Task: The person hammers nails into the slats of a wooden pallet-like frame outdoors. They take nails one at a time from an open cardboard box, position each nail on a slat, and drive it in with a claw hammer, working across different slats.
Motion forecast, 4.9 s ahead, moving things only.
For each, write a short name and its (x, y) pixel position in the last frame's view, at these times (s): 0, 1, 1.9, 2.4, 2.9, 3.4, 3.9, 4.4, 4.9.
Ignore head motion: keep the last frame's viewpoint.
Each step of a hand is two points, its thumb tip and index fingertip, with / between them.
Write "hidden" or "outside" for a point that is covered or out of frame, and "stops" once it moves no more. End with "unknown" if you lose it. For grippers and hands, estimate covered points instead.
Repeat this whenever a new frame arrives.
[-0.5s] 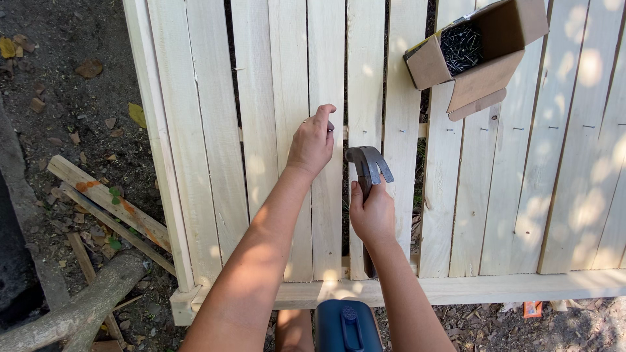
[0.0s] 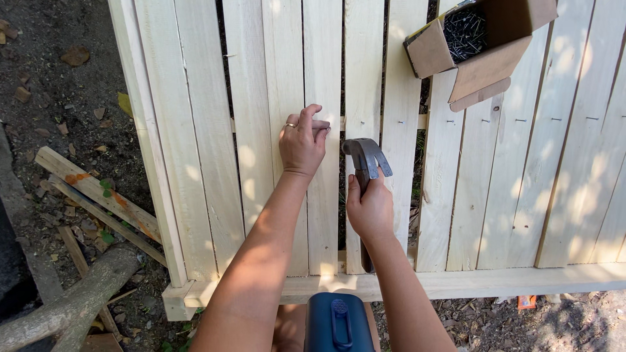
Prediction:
claw hammer: (366, 184) (367, 167) (347, 155) (362, 157) (380, 185) (375, 172) (369, 158) (380, 162) (382, 161)
open cardboard box of nails: (477, 41) (477, 41) (477, 41) (477, 41) (477, 41) (465, 44) (348, 40) (343, 38) (343, 38)
left hand: (325, 127)/(318, 110) (326, 120)/(308, 110) (326, 152)/(305, 89) (327, 154)/(308, 93) (316, 155)/(303, 96) (427, 56)/(409, 78) (311, 56)/(304, 69) (321, 55)/(327, 53) (314, 48)/(330, 41)
right hand: (353, 177)/(365, 172) (353, 162)/(361, 162) (333, 150)/(342, 146) (346, 155)/(349, 157) (373, 167)/(384, 177) (363, 148)/(379, 155) (360, 148)/(369, 147) (369, 146)/(370, 155) (368, 145)/(371, 158)

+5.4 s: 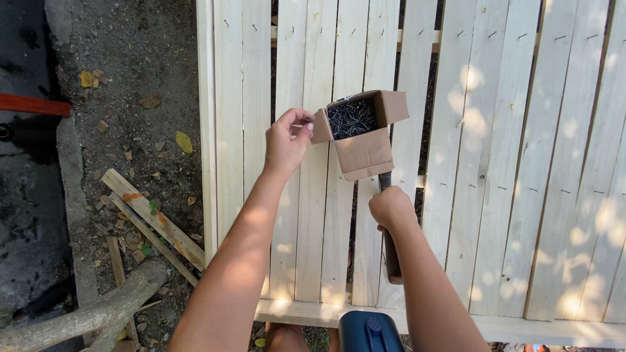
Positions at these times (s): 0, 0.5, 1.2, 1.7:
claw hammer: (390, 215) (385, 235) (352, 244) (351, 246)
small metal nail: (299, 125) (308, 172) (316, 174) (318, 176)
left hand: (311, 124)/(313, 119) (314, 175)/(311, 175) (319, 176)/(318, 177) (318, 176)/(318, 180)
right hand: (377, 197)/(382, 207) (369, 210)/(377, 223) (339, 219)/(348, 232) (338, 220)/(347, 232)

